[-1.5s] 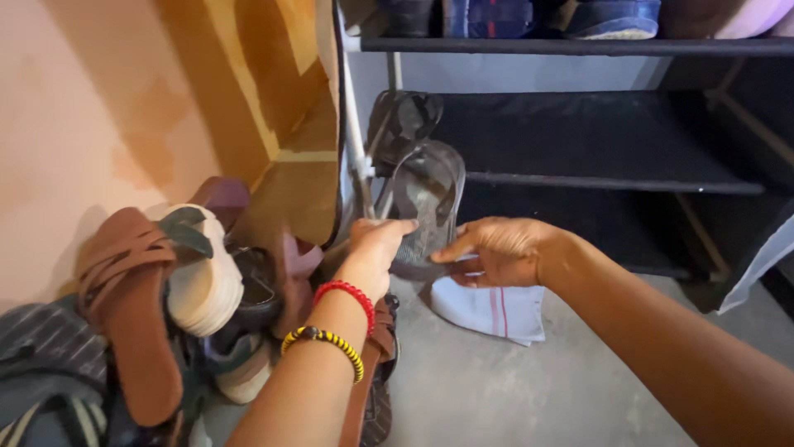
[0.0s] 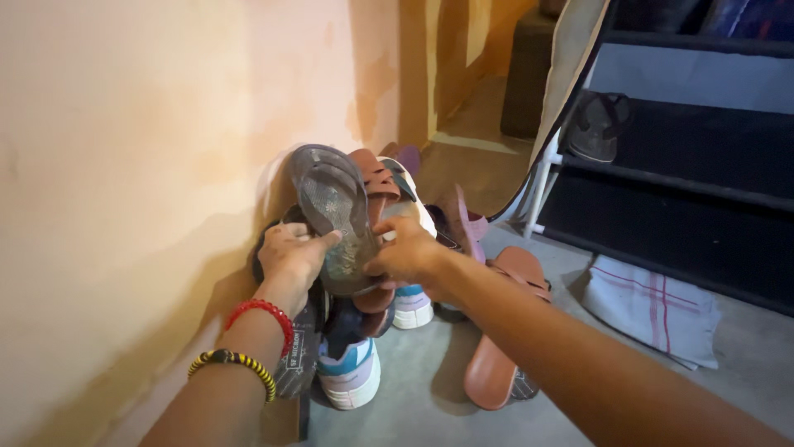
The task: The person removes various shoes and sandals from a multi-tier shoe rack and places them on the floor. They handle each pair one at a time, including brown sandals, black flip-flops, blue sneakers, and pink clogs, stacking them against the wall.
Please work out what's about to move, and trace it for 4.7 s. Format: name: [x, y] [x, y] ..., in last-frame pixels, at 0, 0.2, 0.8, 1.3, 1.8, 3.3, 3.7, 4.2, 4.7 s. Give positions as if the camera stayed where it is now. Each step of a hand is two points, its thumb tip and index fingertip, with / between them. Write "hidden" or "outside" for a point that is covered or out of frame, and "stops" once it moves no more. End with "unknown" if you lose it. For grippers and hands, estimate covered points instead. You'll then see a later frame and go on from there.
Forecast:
dark grey flip-flop: [335, 219] [334, 219] [335, 207] stops
left hand: [339, 235]/[320, 239] [340, 243]/[308, 230] [374, 204]/[340, 164] [509, 172]/[488, 124] [642, 170]/[631, 131] [663, 167]/[627, 153] [680, 146]/[644, 123] [700, 104]/[717, 38] [689, 74]/outside
right hand: [368, 272]/[375, 235] [362, 269]/[370, 232] [396, 226]/[396, 190] [525, 176]/[536, 147] [647, 164]/[658, 146] [658, 207]/[676, 167] [679, 205]/[695, 169] [726, 116]/[744, 78] [723, 72]/outside

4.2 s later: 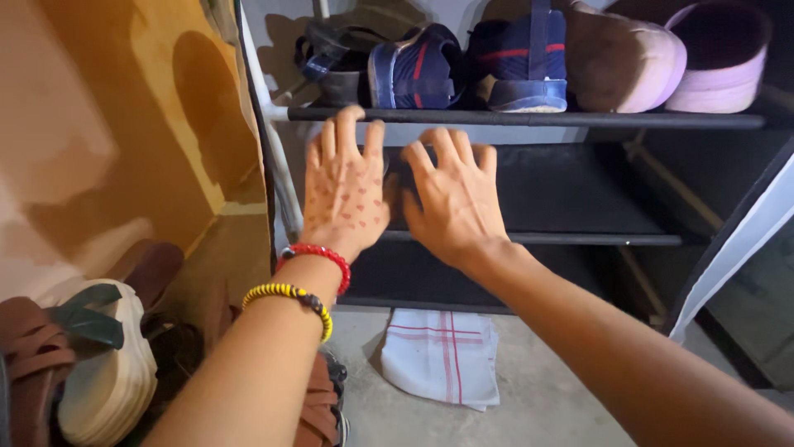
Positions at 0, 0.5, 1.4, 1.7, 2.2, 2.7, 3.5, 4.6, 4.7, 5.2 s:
navy blue sneaker: [416, 72] [416, 72] [419, 71] [417, 81] [426, 55] [376, 100] [278, 180] outside outside outside
left hand: [392, 182]/[378, 123] [378, 153]/[369, 57] [386, 136]/[382, 51] [407, 141]/[386, 46] [409, 93]/[382, 76] [394, 141]/[332, 141] [243, 218]/[267, 228] outside outside outside
right hand: [408, 194]/[409, 159] [395, 153]/[390, 82] [424, 85]/[415, 74] [442, 78]/[427, 68] [423, 95]/[423, 92] [382, 204]/[390, 189] [263, 311]/[311, 242] outside outside outside

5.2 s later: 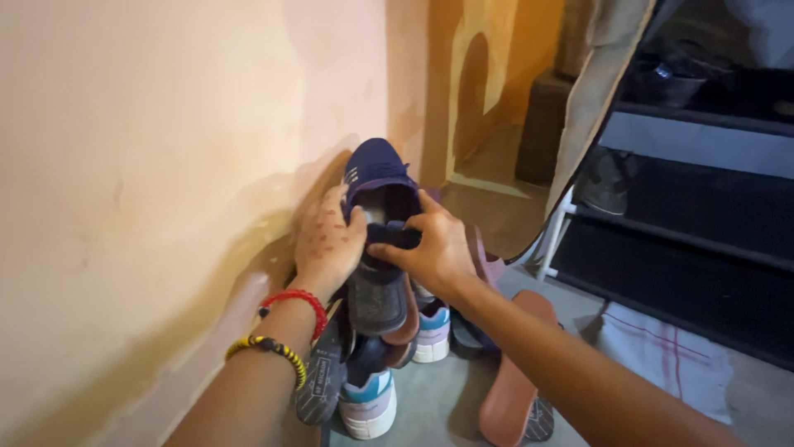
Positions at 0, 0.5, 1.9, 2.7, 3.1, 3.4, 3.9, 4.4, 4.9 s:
dark grey flip-flop: [604, 181] [604, 181] [604, 181] [604, 181] [604, 181] [604, 181] [618, 173] stops
navy blue sneaker: [381, 205] [391, 201] [406, 216] [421, 244] stops
left hand: [359, 207]/[342, 186] [391, 230]/[378, 194] [484, 199]/[460, 175] [625, 202]/[601, 185] [632, 199]/[624, 171] [614, 208]/[585, 193] [598, 191]/[572, 174] [602, 184]/[577, 180] [606, 179]/[594, 193]
right hand: [375, 252]/[401, 228] [396, 269]/[426, 208] [487, 219]/[495, 205] [626, 211]/[646, 195] [631, 198]/[651, 184] [632, 200]/[646, 197] [621, 205]/[624, 203] [610, 211]/[620, 198] [606, 222]/[616, 203]

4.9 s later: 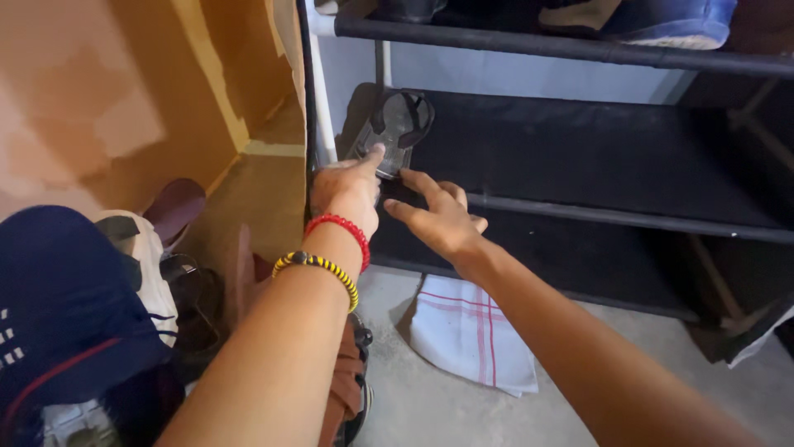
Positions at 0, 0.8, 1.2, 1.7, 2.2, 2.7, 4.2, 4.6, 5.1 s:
dark grey flip-flop: [391, 134] [400, 188] [377, 225] [314, 359] [244, 343] [203, 299] [230, 312] stops
left hand: [382, 149]/[378, 169] [386, 215]/[385, 227] [362, 222]/[360, 226] [305, 348]/[294, 354] [260, 345]/[254, 355] [253, 338]/[264, 327] [324, 241]/[282, 189] [401, 197]/[358, 140] [490, 132]/[455, 41]
right hand: [387, 209]/[404, 177] [418, 211]/[409, 211] [395, 256]/[389, 251] [349, 398]/[341, 379] [278, 381]/[273, 355] [273, 318]/[268, 309] [330, 252]/[339, 221] [410, 214]/[421, 169] [505, 134]/[538, 66]

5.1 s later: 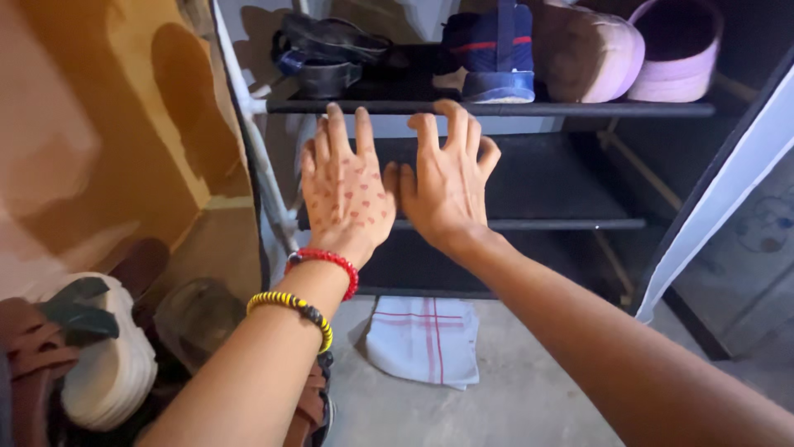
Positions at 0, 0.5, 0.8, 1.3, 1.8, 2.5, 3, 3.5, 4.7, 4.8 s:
navy blue sneaker: [488, 56] [488, 56] [488, 56] [487, 60] [479, 74] [451, 94] [385, 140] [221, 224] [113, 338] [111, 336]
left hand: [394, 168]/[357, 107] [404, 152]/[390, 100] [392, 116]/[401, 113] [402, 128]/[399, 116] [430, 123]/[397, 114] [430, 56]/[421, 108] [356, 145]/[364, 147] [165, 234]/[177, 236] [74, 409]/[76, 341] [74, 409]/[82, 353]
right hand: [402, 169]/[414, 121] [437, 148]/[452, 77] [448, 153]/[452, 102] [461, 113]/[494, 37] [460, 104]/[530, 62] [429, 148]/[509, 73] [339, 213]/[433, 133] [131, 329]/[242, 220] [179, 425]/[179, 333] [172, 427]/[170, 336]

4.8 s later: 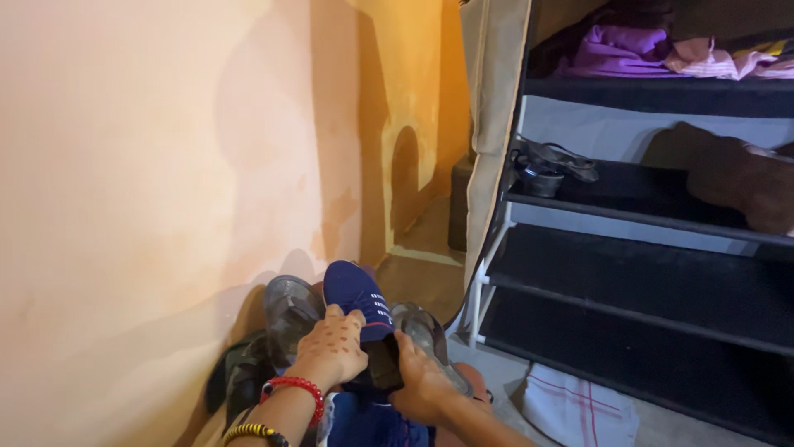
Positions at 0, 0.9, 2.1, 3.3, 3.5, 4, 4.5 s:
left hand: [359, 356]/[361, 322] [418, 299]/[395, 277] [586, 212]/[567, 189] [597, 202]/[582, 172] [590, 203]/[572, 210] [594, 207]/[575, 192] [598, 208]/[556, 164]
right hand: [396, 395]/[401, 330] [434, 327]/[449, 297] [597, 224]/[612, 205] [594, 206]/[616, 169] [595, 211]/[600, 204] [599, 211]/[608, 210] [602, 209]/[611, 210]

